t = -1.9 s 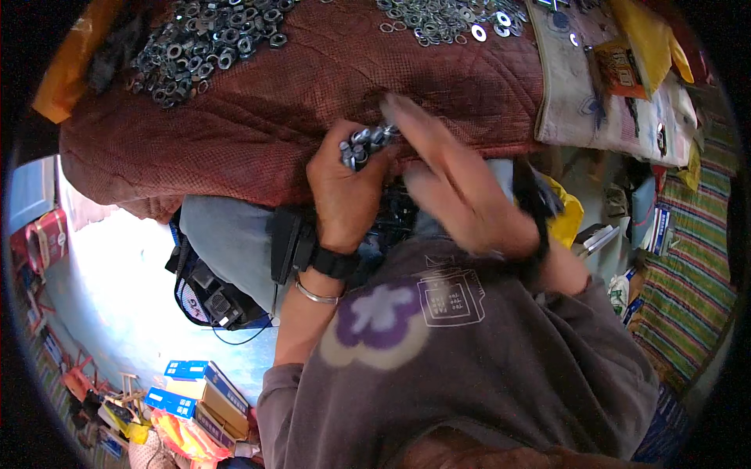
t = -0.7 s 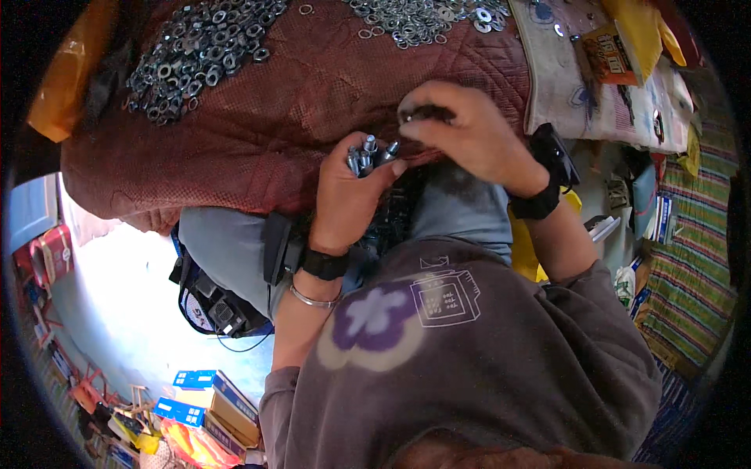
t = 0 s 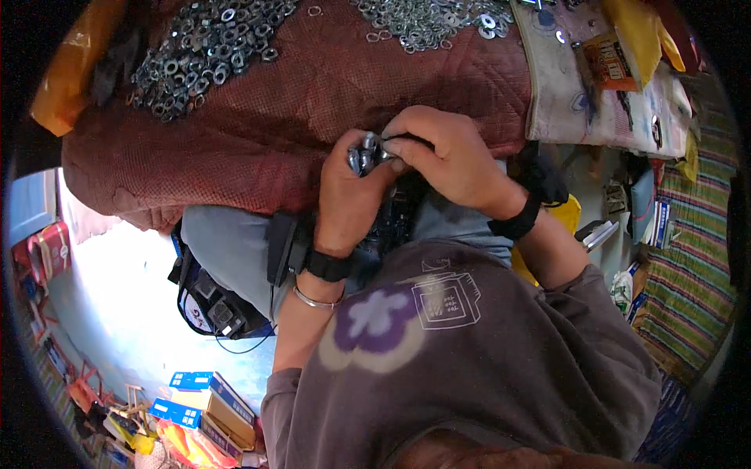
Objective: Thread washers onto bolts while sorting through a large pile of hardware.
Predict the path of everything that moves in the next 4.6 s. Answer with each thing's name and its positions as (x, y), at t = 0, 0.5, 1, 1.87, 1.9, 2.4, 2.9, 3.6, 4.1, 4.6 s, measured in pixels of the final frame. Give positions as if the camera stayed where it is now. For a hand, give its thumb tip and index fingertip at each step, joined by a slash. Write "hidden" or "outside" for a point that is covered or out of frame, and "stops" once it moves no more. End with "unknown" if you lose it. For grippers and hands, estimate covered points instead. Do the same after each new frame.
bunch of steel bolts: (366, 155) (367, 153) (366, 149) (357, 134) (356, 137) (348, 133) (344, 132) (351, 140) (330, 136) (331, 135)
small steel washer: hidden hidden hidden hidden hidden hidden hidden (373, 102) (351, 110) (348, 109)
left hand: (399, 163)/(386, 152) (398, 156)/(386, 147) (392, 152)/(379, 148) (384, 134)/(369, 127) (383, 136)/(369, 129) (375, 128)/(356, 126) (376, 127)/(357, 125) (380, 140)/(362, 134) (362, 127)/(342, 126) (358, 122)/(339, 126)
right hand: (393, 147)/(395, 142) (404, 128)/(404, 122) (452, 47)/(459, 34) (438, 67)/(437, 58) (439, 69)/(438, 59) (410, 153)/(410, 142) (398, 165)/(394, 154) (388, 103)/(379, 91) (364, 65)/(355, 51) (320, 54)/(322, 43)

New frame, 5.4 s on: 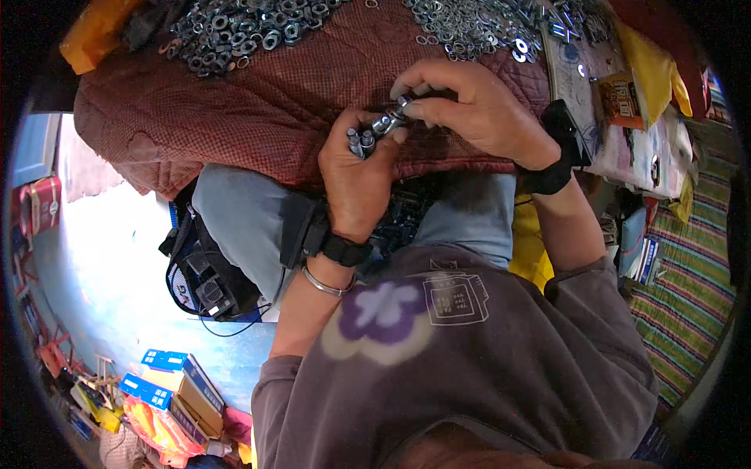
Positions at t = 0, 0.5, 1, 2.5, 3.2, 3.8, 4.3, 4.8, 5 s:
bunch of steel bolts: (372, 132) (377, 136) (379, 139) (384, 140) (390, 146) (394, 148) (390, 148) (389, 144) (378, 144)
steel hex nut: (404, 103) (410, 109) (411, 117) hidden (424, 127) (426, 134) (427, 127) (424, 122) (407, 119)
small steel washer: (395, 116) (402, 122) (402, 125) (410, 129) (413, 132) (416, 137) (413, 134) (413, 133) (402, 132)
left hand: (400, 136)/(385, 129) (401, 138)/(389, 128) (402, 138)/(392, 130) (413, 145)/(396, 139) (410, 146)/(399, 140) (411, 148)/(401, 138) (408, 152)/(401, 141) (410, 148)/(400, 139) (406, 145)/(392, 140)
right hand: (411, 109)/(407, 103) (415, 104)/(423, 112) (413, 111)/(409, 111) (434, 111)/(427, 103) (430, 116)/(425, 111) (429, 119)/(438, 133) (431, 121)/(429, 129) (436, 144)/(422, 111) (466, 174)/(450, 122)

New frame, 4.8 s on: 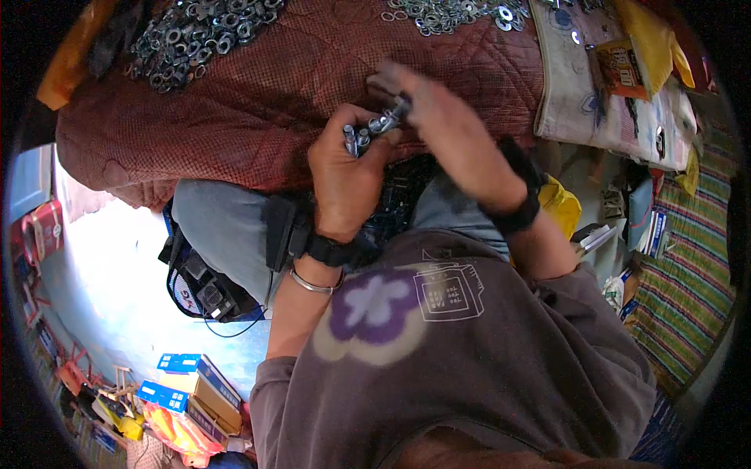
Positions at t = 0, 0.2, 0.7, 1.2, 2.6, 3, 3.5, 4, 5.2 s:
bunch of steel bolts: (366, 132) (353, 133) (358, 131) (390, 177) (351, 129) (351, 130) (355, 127) (350, 132) (375, 103)
steel hex nut: (400, 106) (381, 104) (384, 107) hidden hidden hidden hidden hidden hidden
left hand: (389, 134)/(377, 125) (384, 131)/(367, 128) (386, 133)/(372, 130) (402, 182)/(389, 161) (384, 132)/(370, 121) (382, 126)/(369, 124) (384, 126)/(371, 125) (386, 128)/(370, 123) (408, 110)/(394, 106)
right hand: (412, 128)/(396, 93) (445, 160)/(425, 103) (433, 133)/(418, 92) (425, 95)/(419, 80) (371, 114)/(368, 93) (379, 109)/(380, 97) (391, 90)/(389, 81) (377, 48)/(383, 36) (492, 19)/(500, 5)

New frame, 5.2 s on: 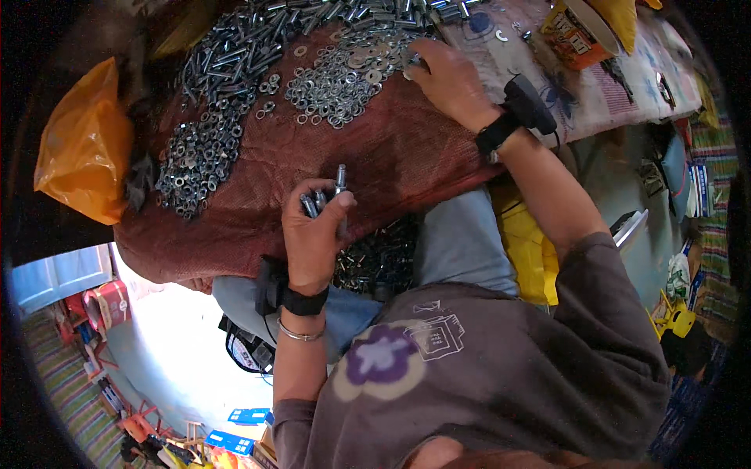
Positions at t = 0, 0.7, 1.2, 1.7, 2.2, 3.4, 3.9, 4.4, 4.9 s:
bunch of steel bolts: (322, 198) (313, 197) (309, 195) (300, 193) (299, 192) (303, 189) (304, 193) (298, 199) (300, 198)
steel hex nut: hidden hidden hidden hidden hidden (304, 157) (317, 165) (312, 169) (308, 173)
small steel washer: hidden hidden (313, 163) (312, 173) (311, 174) (313, 173) (316, 178) stops
left hand: (349, 195)/(339, 194) (334, 196)/(326, 191) (332, 190)/(322, 190) (322, 185)/(313, 185) (320, 182)/(312, 185) (321, 185)/(311, 185) (323, 190)/(308, 188) (321, 192)/(308, 194) (329, 196)/(316, 199)
right hand: (413, 67)/(414, 47) (377, 108)/(378, 102) (336, 180)/(325, 171) (321, 115)/(316, 106) (306, 149)/(311, 140) (309, 164)/(299, 156) (301, 148)/(316, 149) (358, 192)/(335, 155) (343, 215)/(325, 176)

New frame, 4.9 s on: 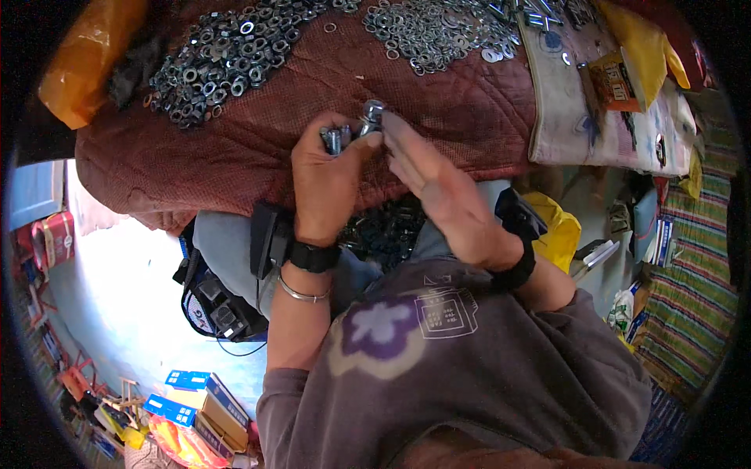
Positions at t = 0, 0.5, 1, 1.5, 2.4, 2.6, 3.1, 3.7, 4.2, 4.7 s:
bunch of steel bolts: (345, 136) (366, 145) (371, 149) (371, 148) (370, 144) (367, 144) (376, 149) stops
steel hex nut: (373, 109) (400, 127) (405, 132) (404, 129) hidden hidden hidden hidden hidden hidden
small steel washer: (370, 122) (391, 137) (397, 143) (395, 142) (395, 139) (393, 138) (397, 141) stops
left hand: (382, 142)/(366, 141) (396, 153)/(379, 149) (398, 156)/(383, 154) (397, 157)/(384, 151) (397, 154)/(384, 149) (397, 153)/(382, 147) (395, 155)/(382, 141) (394, 157)/(383, 142) (387, 153)/(381, 143) (387, 153)/(380, 146)
right hand: (413, 166)/(399, 118) (410, 133)/(402, 116) (417, 134)/(405, 117) (416, 139)/(403, 121) (421, 115)/(417, 106) (412, 121)/(410, 113) (408, 133)/(404, 124) (406, 134)/(415, 140) (403, 129)/(418, 146) (406, 125)/(415, 129)

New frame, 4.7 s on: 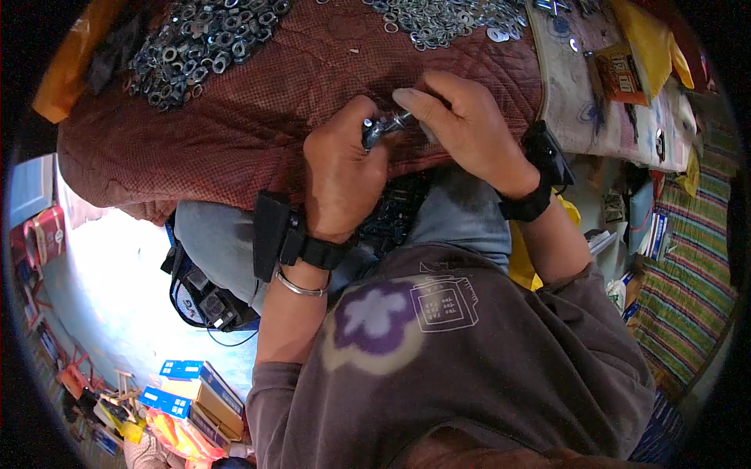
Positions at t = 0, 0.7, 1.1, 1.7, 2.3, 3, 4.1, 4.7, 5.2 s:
bunch of steel bolts: (375, 129) (356, 130) (333, 116) (346, 116) (337, 107) (343, 112) (329, 116) (350, 130) (358, 129)
steel hex nut: hidden hidden hidden hidden hidden (372, 73) (355, 88) hidden hidden
small steel washer: (399, 121) hidden hidden (369, 106) (357, 91) (366, 98) (352, 101) hidden hidden
left hand: (384, 132)/(376, 124) (371, 131)/(367, 119) (358, 118)/(345, 110) (380, 123)/(359, 109) (370, 105)/(356, 101) (373, 113)/(358, 112) (360, 115)/(342, 114) (384, 138)/(377, 134) (386, 135)/(384, 123)
right hand: (407, 102)/(416, 108) (446, 100)/(448, 84) (633, 74)/(636, 66) (458, 19)/(453, 7) outside (387, 83)/(373, 65) (395, 143)/(382, 85) (464, 67)/(465, 59) (471, 54)/(472, 37)

